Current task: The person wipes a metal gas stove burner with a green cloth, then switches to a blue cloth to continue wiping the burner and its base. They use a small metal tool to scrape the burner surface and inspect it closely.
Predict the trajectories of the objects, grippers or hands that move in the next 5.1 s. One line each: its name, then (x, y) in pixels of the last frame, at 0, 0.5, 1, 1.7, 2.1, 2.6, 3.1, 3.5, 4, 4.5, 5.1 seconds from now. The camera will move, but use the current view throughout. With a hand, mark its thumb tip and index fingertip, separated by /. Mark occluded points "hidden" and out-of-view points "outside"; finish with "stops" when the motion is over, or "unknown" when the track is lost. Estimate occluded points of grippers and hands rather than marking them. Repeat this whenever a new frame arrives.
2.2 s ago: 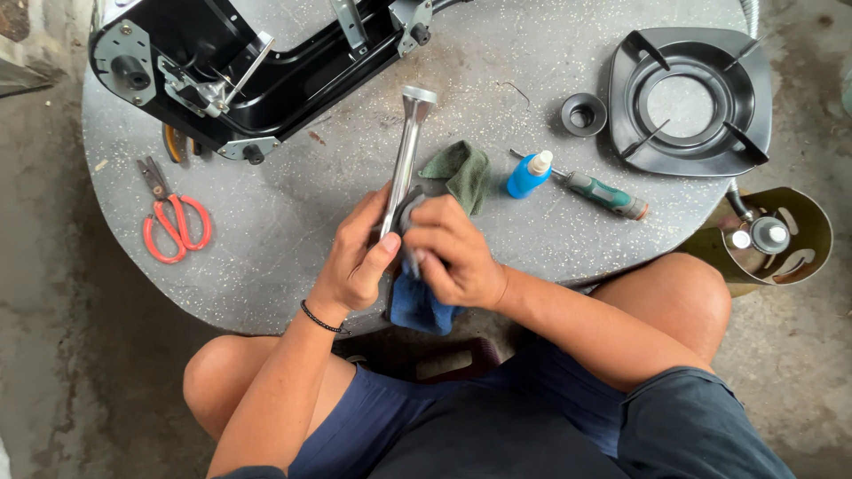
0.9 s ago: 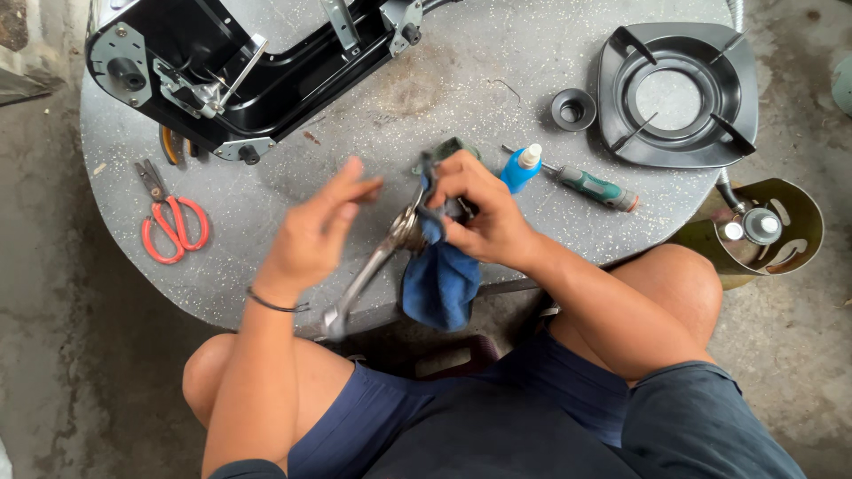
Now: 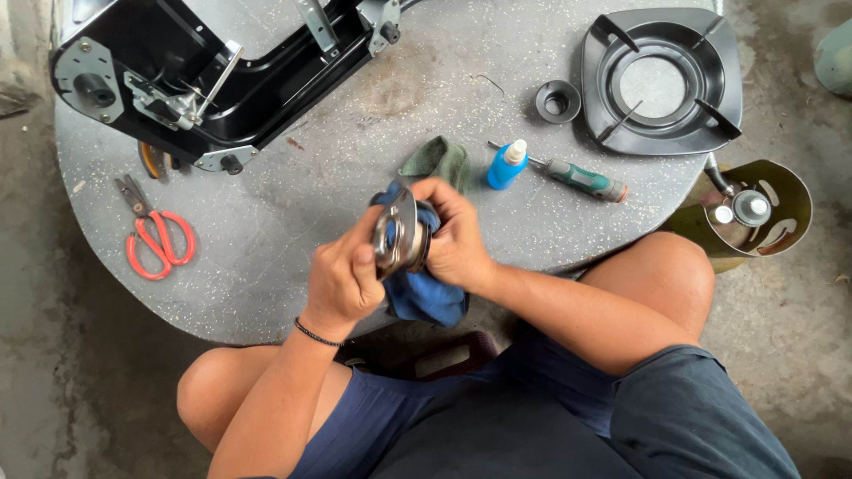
shiny metal stove burner: (390, 243) (386, 253) (381, 237) (381, 242) (385, 245) (387, 224) (391, 229) (348, 202) (328, 213) (376, 211) (348, 183)
blue and gray cloth: (429, 282) (430, 283) (425, 280) (425, 284) (421, 278) (430, 269) (427, 266) (400, 266) (418, 243) (418, 276) (380, 213)
left hand: (366, 239)/(383, 203) (373, 218)/(406, 245) (359, 222)/(381, 193) (360, 225)/(377, 198) (368, 218)/(400, 244) (381, 235)/(393, 211) (380, 229)/(391, 244) (273, 204)/(319, 164) (273, 180)/(359, 181) (359, 218)/(374, 186) (340, 202)/(367, 189)
right hand: (391, 241)/(406, 202) (412, 256)/(415, 250) (386, 233)/(398, 199) (383, 236)/(381, 217) (408, 241)/(397, 237) (392, 214)/(403, 185) (409, 220)/(409, 208) (388, 216)/(380, 219) (423, 180)/(428, 152) (386, 215)/(393, 181) (382, 254)/(359, 205)

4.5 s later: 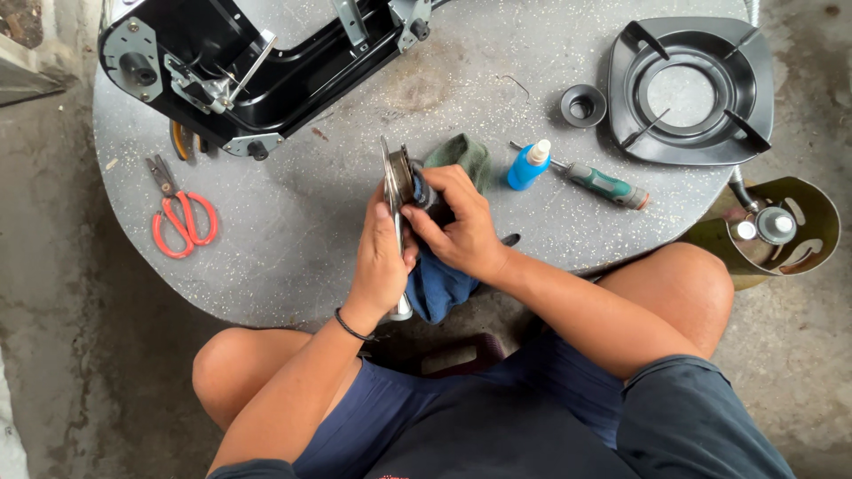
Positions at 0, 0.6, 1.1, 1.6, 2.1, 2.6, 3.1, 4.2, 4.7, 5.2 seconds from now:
shiny metal stove burner: (397, 206) (371, 177) (366, 171) (379, 175) (381, 184) (398, 209) (410, 221) (376, 202) (395, 212) (387, 208)
blue and gray cloth: (437, 273) (401, 208) (383, 217) (387, 221) (414, 239) (449, 241) (450, 246) (452, 239) (440, 265) (441, 268)
left hand: (380, 212)/(396, 181) (362, 196)/(388, 184) (371, 195)/(378, 173) (403, 213)/(369, 167) (388, 205)/(357, 159) (426, 223)/(373, 187) (433, 240)/(390, 240) (396, 214)/(386, 220) (409, 226)/(386, 230) (406, 220)/(382, 228)
right hand: (408, 210)/(416, 176) (402, 249)/(382, 199) (387, 283)/(386, 203) (392, 286)/(382, 214) (417, 239)/(421, 169) (447, 177)/(453, 153) (432, 169)/(462, 174) (461, 167)/(458, 152) (424, 198)/(423, 173) (432, 200)/(429, 175)

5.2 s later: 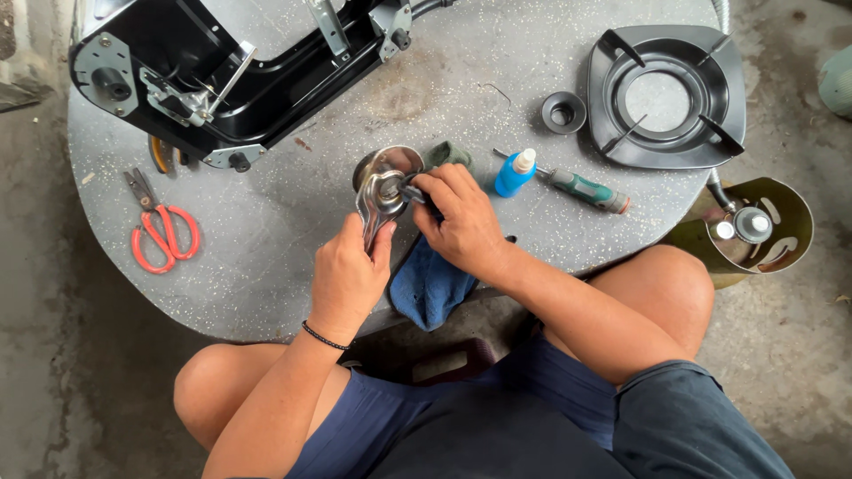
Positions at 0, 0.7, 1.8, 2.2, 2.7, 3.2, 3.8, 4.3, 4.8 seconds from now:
shiny metal stove burner: (373, 214) (368, 216) (317, 184) (330, 201) (339, 218) (357, 232) (362, 243) stops
blue and gray cloth: (429, 273) (419, 285) (409, 242) stops
green-handled screwdriver: (567, 182) (567, 182) (567, 182) (551, 174) (647, 129) (458, 268) stops
left hand: (392, 226)/(369, 235) (384, 225)/(367, 227) (331, 184)/(328, 184) (345, 205)/(331, 200) (373, 219)/(315, 188) (380, 248)/(351, 183) (387, 257)/(350, 195) stops
right hand: (418, 205)/(415, 180) (401, 237)/(382, 197) (447, 173)/(454, 163) (569, 183)/(577, 151) (640, 163)/(651, 152) (482, 286)/(462, 256) (473, 284)/(455, 250) (472, 282)/(449, 251) (474, 285)/(461, 253)

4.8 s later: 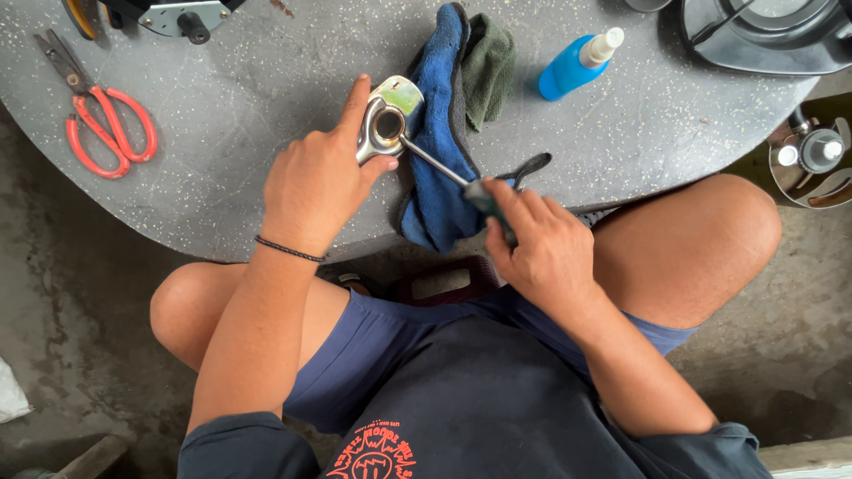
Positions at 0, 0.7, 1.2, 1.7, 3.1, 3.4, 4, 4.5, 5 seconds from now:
shiny metal stove burner: (369, 142) (352, 151) (349, 64) (237, 94) (284, 89) (290, 93) (290, 92) (292, 92) (292, 99)
green-handled screwdriver: (477, 193) (485, 105) (482, 105) (387, 166) (384, 181) (373, 178) (367, 176) (356, 171) (355, 168)
left hand: (394, 167)/(360, 75) (374, 192)/(359, 87) (308, 111)/outside (134, 15)/(220, 67) (233, 57)/(258, 32) (221, 40)/(242, 18) (217, 39)/(245, 39) stops
right hand: (493, 221)/(489, 181) (445, 131)/(461, 89) (448, 117)/(447, 121) (408, 207)/(385, 155) (400, 211)/(363, 166) (406, 219)/(362, 170) (403, 217)/(359, 170) (390, 209)/(358, 164) (385, 205)/(359, 160)

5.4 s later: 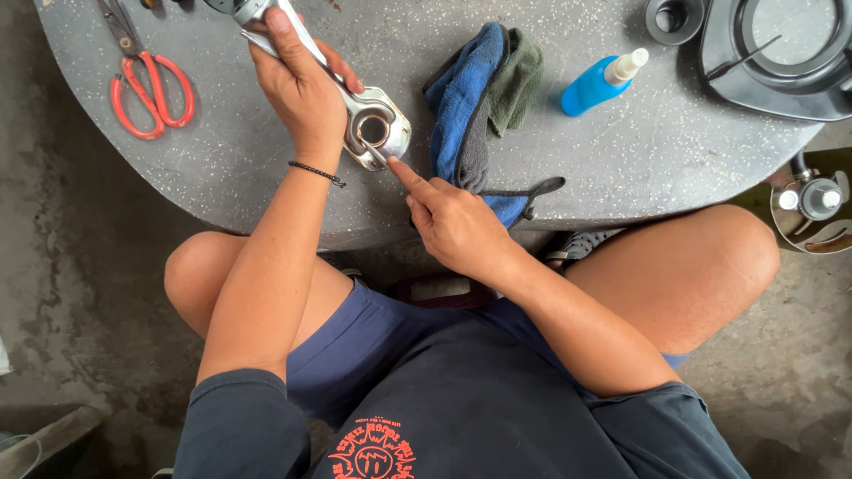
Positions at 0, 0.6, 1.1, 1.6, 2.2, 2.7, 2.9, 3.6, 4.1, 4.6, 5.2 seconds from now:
shiny metal stove burner: (335, 84) (333, 87) (334, 85) (334, 87) (336, 84) (352, 84) (357, 87) (369, 95) (370, 95) (363, 93) (355, 89)
green-handled screwdriver: (387, 162) (394, 168) (384, 156) (387, 160) (409, 157) (444, 174) stops
left hand: (275, 22)/(298, 26) (272, 27)/(294, 29) (272, 25)/(292, 23) (270, 25)/(292, 26) (273, 26)/(295, 28) (314, 14)/(327, 25) (328, 15)/(337, 24) (355, 24)/(368, 27) (355, 26)/(366, 29) (336, 17)/(346, 24) (317, 16)/(331, 27)
right hand: (409, 201)/(392, 155) (417, 207)/(397, 160) (410, 201)/(392, 154) (410, 200)/(391, 153) (436, 195)/(411, 153) (450, 195)/(413, 160) (446, 194)/(411, 159) (450, 192)/(416, 163) (449, 191)/(413, 162) stops

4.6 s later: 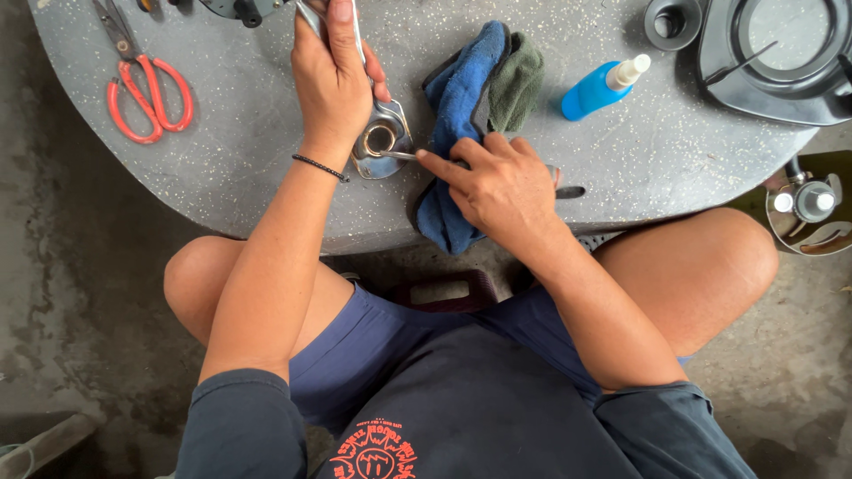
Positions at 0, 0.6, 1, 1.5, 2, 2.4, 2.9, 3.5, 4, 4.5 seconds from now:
shiny metal stove burner: (367, 85) (360, 81) (355, 80) (355, 79) (352, 82) (348, 80) (347, 77) (347, 78) (351, 82) (346, 86)
green-handled screwdriver: (454, 164) (452, 165) (449, 167) (445, 166) (441, 167) (439, 169) (434, 165) (443, 176) (458, 166) (461, 154)
left hand: (343, 5)/(350, 15) (323, 4)/(335, 17) (314, 7)/(324, 15) (307, 12)/(318, 13) (301, 17)/(313, 24) (291, 17)/(302, 23) (289, 18)/(300, 20) (290, 19)/(303, 23) (300, 14)/(318, 23) (288, 27)/(300, 31)
right hand: (450, 185)/(417, 154) (449, 187)/(416, 153) (446, 188)/(413, 152) (447, 190)/(414, 148) (443, 192)/(412, 149) (438, 191)/(409, 146) (436, 192)/(408, 144) (445, 195)/(413, 157) (457, 185)/(429, 150) (458, 174)/(434, 133)

